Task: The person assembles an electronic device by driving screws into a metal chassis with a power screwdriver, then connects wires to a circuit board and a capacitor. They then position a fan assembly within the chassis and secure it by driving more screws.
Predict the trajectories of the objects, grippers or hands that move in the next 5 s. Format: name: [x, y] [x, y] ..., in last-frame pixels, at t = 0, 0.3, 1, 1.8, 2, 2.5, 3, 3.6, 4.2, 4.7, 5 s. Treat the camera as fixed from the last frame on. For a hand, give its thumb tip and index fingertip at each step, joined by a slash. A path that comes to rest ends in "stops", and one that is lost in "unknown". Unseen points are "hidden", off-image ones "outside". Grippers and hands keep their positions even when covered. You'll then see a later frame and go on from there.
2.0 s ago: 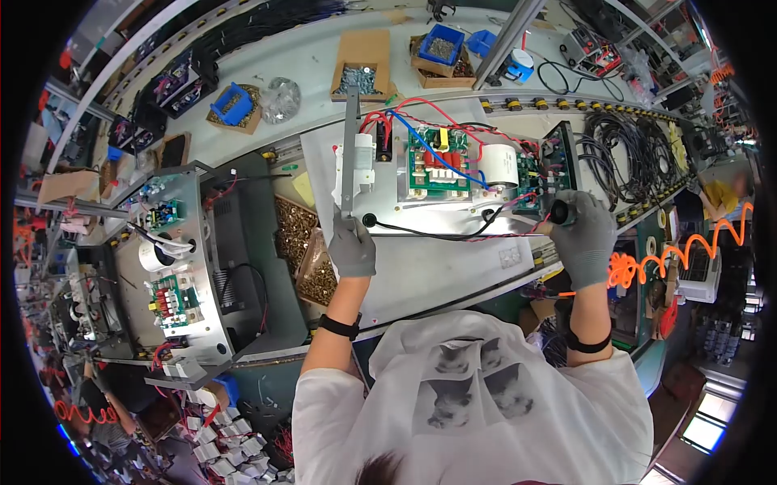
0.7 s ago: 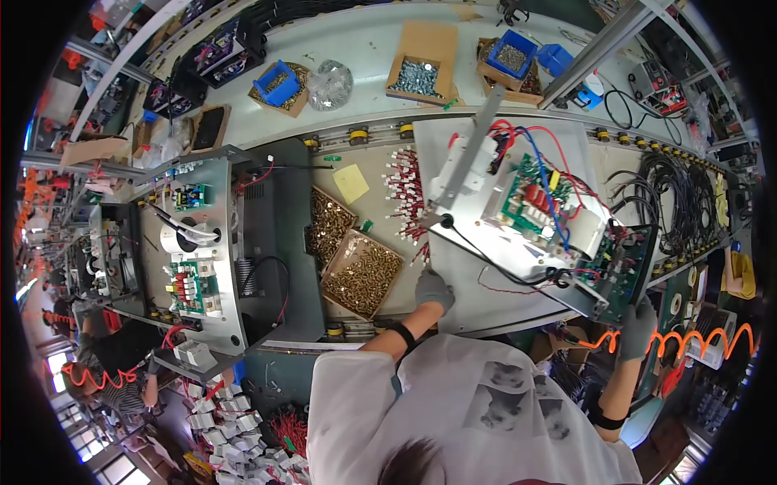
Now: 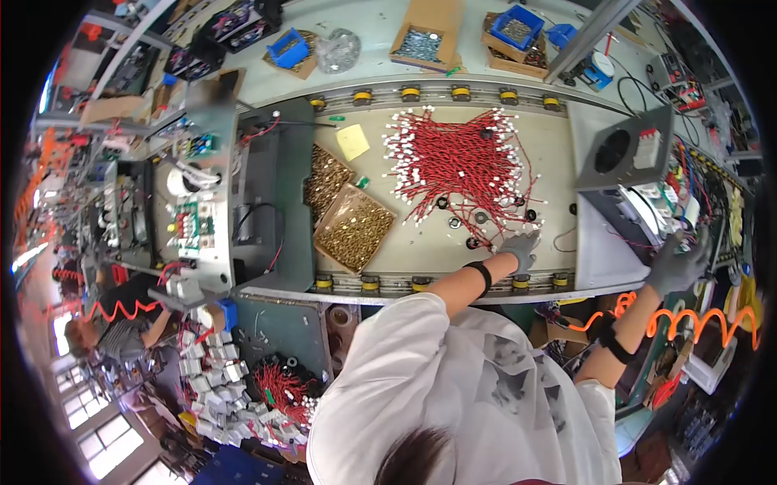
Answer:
metal chassis with circuit boards and connected wiring: [646, 194] [701, 266] stops
light gray work mat: [607, 218] [667, 227] stops
metal chassis with white capacitor and loose wires: [206, 206] [206, 206] [206, 206] [209, 203] [212, 212] [294, 209] [408, 207] [459, 180] [455, 199] [460, 195] [460, 195]
dark green work mat: [273, 204] [273, 204] [273, 204] [239, 198] [242, 208] [301, 194] [375, 183] [391, 173] [419, 203] stops
black wire lead: hidden hidden hidden [110, 345] [110, 345] [110, 345] [110, 345] [110, 345] [110, 345] [402, 309] [408, 335]
left hand: [532, 256]/[535, 231] [418, 265]/[411, 248] [269, 335]/[257, 330] [176, 265]/[184, 257] [168, 282]/[185, 277] [246, 300]/[254, 290] [344, 286]/[364, 266] [418, 124]/[394, 113] [402, 187]/[392, 179] [439, 285]/[439, 264] [465, 281]/[461, 264]
right hand: [684, 224]/[706, 226] [557, 211]/[566, 187] [374, 301]/[362, 286] [188, 307]/[179, 296] [207, 313]/[193, 303] [318, 340]/[313, 320] [357, 362]/[368, 342] [387, 329]/[400, 347] [491, 320]/[505, 308] [502, 268]/[502, 251] [470, 296]/[463, 272]

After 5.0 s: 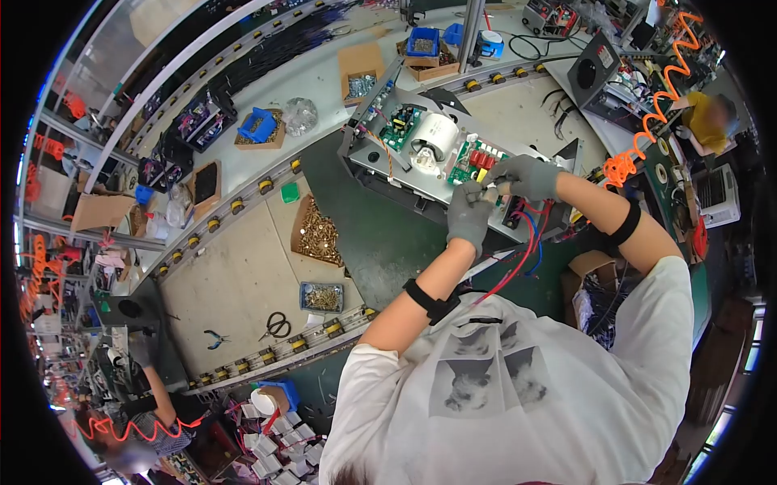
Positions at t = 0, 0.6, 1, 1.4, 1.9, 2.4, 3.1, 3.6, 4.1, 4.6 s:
black wire lead: [488, 192] [467, 208] [444, 211] [436, 213] [430, 210] [432, 210] [430, 210] [450, 202] [428, 202] [407, 208]
left hand: [493, 191]/[482, 186] [491, 216]/[485, 200] [495, 207]/[491, 200] [497, 204]/[491, 198] [499, 205]/[492, 200] [499, 208]/[493, 200] [481, 198]/[487, 199] [458, 204]/[453, 196] [469, 192]/[455, 185] [463, 189]/[454, 185]
right hand: [503, 192]/[488, 183] [509, 197]/[501, 188] [508, 198]/[506, 188] [503, 196]/[500, 189] [504, 193]/[505, 187] [495, 204]/[501, 188] [493, 202]/[501, 194] [473, 148]/[471, 142] [464, 178]/[465, 173] [461, 178]/[468, 169]

